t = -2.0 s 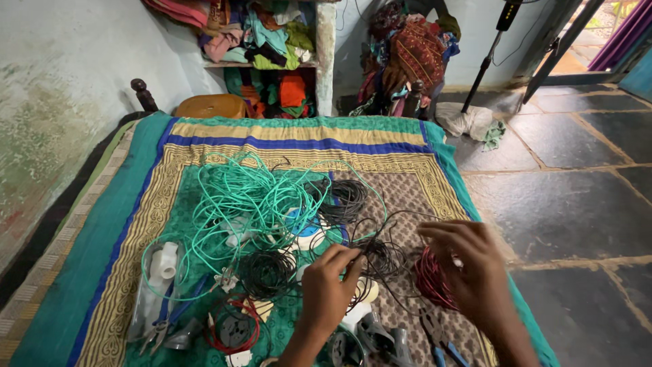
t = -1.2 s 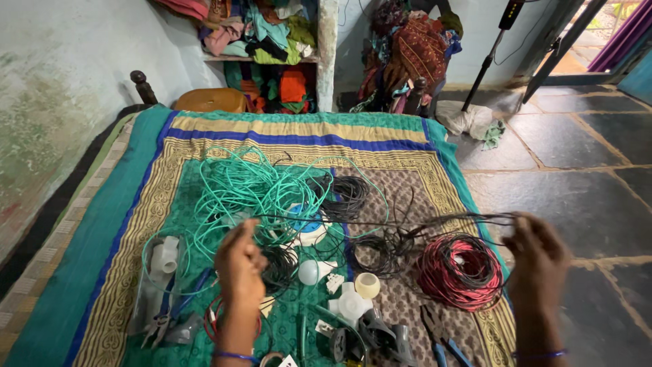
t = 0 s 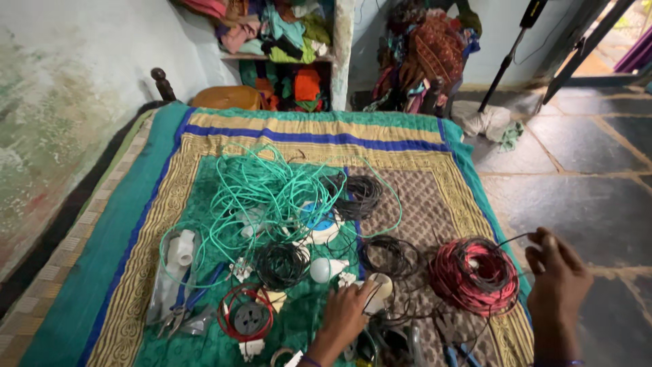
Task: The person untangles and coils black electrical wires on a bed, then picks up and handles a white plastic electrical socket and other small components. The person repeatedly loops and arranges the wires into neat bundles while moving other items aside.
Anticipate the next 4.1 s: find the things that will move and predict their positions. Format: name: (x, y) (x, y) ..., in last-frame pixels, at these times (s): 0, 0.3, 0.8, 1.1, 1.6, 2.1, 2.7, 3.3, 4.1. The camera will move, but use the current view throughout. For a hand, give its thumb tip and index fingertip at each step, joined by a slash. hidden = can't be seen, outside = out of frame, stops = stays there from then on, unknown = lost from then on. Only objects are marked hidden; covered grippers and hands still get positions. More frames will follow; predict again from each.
black electrical wire coil with tangled loose length: (389, 267) (390, 260) (386, 255) (394, 251) (389, 258) stops
left hand: (366, 317)/(371, 278) (360, 290)/(365, 259) (347, 267)/(358, 240) (330, 248)/(330, 233) (373, 263)/(372, 246) (344, 243)/(349, 248) (344, 241)/(342, 240) (332, 233)/(334, 229) (416, 303)/(388, 249)
right hand: (551, 238)/(544, 231) (493, 250)/(506, 233) (403, 278)/(398, 251) (457, 254)/(463, 244) (413, 280)/(414, 275) (436, 260)/(447, 238) (418, 267)/(412, 260) (475, 242)/(463, 241) (426, 256)/(414, 240)

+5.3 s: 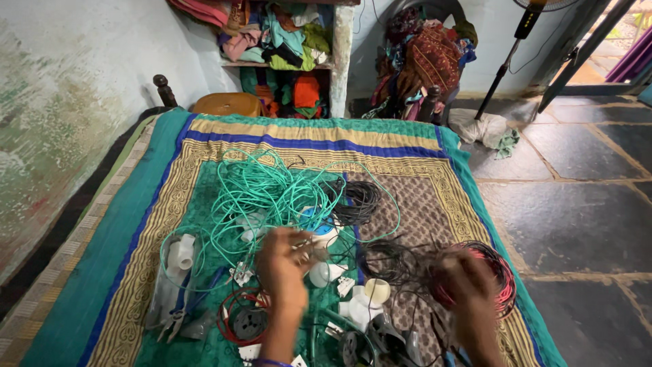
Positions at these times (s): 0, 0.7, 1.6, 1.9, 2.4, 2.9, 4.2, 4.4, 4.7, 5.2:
black electrical wire coil with tangled loose length: (385, 261) (394, 260) (330, 245) (336, 240) (344, 248) (369, 260) (385, 263) (385, 262) (392, 262) (397, 265)
left hand: (286, 237)/(297, 238) (380, 273)/(381, 241) (206, 217)/(200, 205) (270, 218)/(276, 203) (263, 226)/(261, 214) (310, 254)/(312, 232) (227, 231)/(212, 232) (165, 231)/(160, 237) (235, 241)/(222, 219) (370, 311)/(352, 236)
right hand: (450, 265)/(445, 262) (405, 272)/(405, 262) (482, 256)/(480, 249) (349, 307)/(382, 243) (439, 246)/(431, 254) (430, 257)/(427, 241) (462, 241)/(458, 250) (496, 230)/(473, 242) (485, 231)/(443, 237) (476, 243)/(442, 239)

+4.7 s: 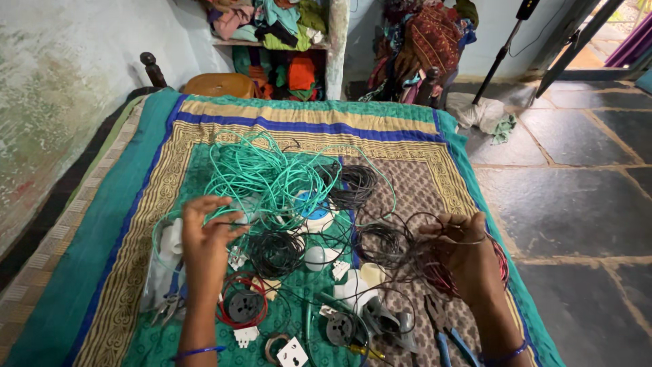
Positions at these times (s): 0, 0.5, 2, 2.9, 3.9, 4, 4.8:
black electrical wire coil with tangled loose length: (389, 245) (394, 247) (377, 258) (388, 253) (386, 247) stops
left hand: (229, 223)/(216, 200) (366, 293)/(349, 218) (374, 255)/(369, 257) (137, 228)/(131, 231) (374, 262)/(370, 251) (374, 263)/(370, 252) (365, 253)/(364, 250)
right hand: (483, 214)/(441, 220) (475, 226)/(440, 222) (391, 254)/(390, 255) outside/(645, 232) (608, 242)/(601, 235) (572, 235)/(572, 227) (439, 230)/(437, 229)

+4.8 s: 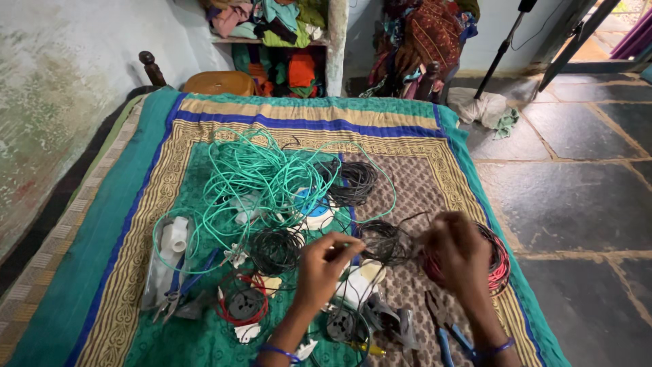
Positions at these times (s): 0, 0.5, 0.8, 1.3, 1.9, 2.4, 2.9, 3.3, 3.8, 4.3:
black electrical wire coil with tangled loose length: (382, 243) (379, 241) (377, 241) (381, 241) (394, 237) (388, 240) stops
left hand: (361, 247)/(360, 244) (269, 206)/(273, 214) (207, 197)/(214, 207) (256, 230)/(241, 217) (419, 259)/(418, 232) (380, 209)/(377, 211) (229, 148)/(235, 149) (216, 159)/(209, 163) (411, 274)/(394, 240) (375, 241)/(379, 244)
right hand: (435, 225)/(433, 223) (532, 216)/(532, 220) (593, 240)/(590, 245) (566, 220)/(563, 225) (593, 220)/(586, 231) (559, 232)/(556, 237) (549, 282)/(544, 291) (570, 277)/(567, 281) (644, 236)/(630, 250) outside

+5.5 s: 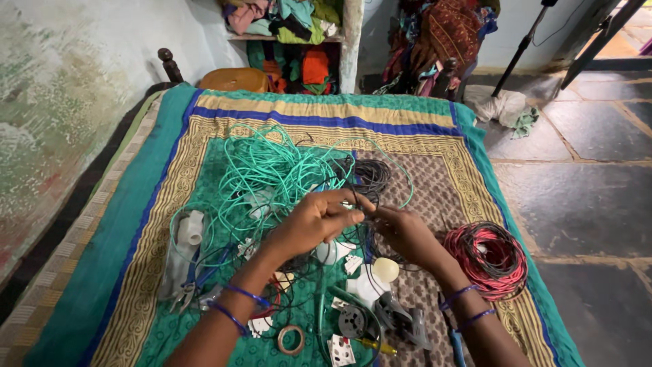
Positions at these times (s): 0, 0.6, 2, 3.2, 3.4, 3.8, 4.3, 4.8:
black electrical wire coil with tangled loose length: (379, 232) (396, 245) (402, 247) (377, 275) (380, 274) (379, 274) (400, 254) (453, 253)
left hand: (361, 218)/(371, 212) (256, 180)/(274, 124) (358, 237)/(348, 239) (272, 161)/(276, 150) (236, 163)/(236, 153) (256, 179)/(256, 175) (389, 249)/(401, 189) (270, 159)/(273, 157)
right hand: (379, 227)/(373, 218) (425, 221)/(429, 214) (445, 209)/(448, 202) (383, 257)/(377, 253) (411, 257)/(424, 234) (397, 275)/(406, 263) (408, 250)/(412, 233) (460, 244)/(464, 229)

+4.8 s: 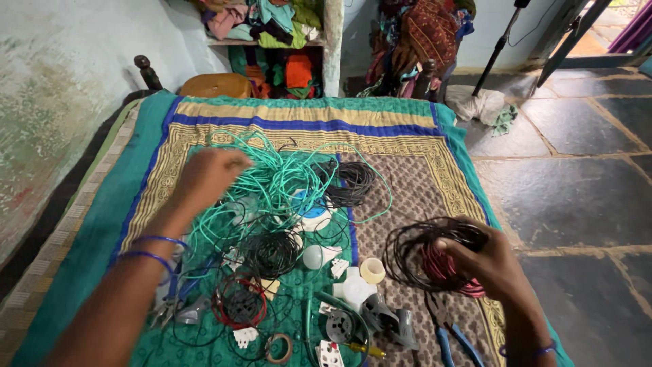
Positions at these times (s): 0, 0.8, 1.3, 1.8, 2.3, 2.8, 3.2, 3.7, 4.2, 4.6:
black electrical wire coil with tangled loose length: (433, 253) (590, 217) (476, 243) (486, 249) (600, 212) (483, 202) (412, 254) (505, 234) (489, 206) (407, 241)
left hand: (247, 167)/(250, 164) (187, 256)/(179, 223) (401, 230)/(400, 171) (392, 172)/(394, 170) (395, 269)/(389, 269) (433, 284)/(417, 274) (425, 213)/(419, 208) (376, 225)/(381, 227) (409, 280)/(410, 273) (403, 236)/(397, 225)
right hand: (440, 244)/(444, 228) outside/(623, 244) (592, 216)/(514, 247) (567, 218)/(515, 239) outside (460, 216)/(461, 217) (439, 241)/(423, 251) (605, 235)/(559, 241) (461, 207)/(464, 198) (416, 238)/(401, 242)

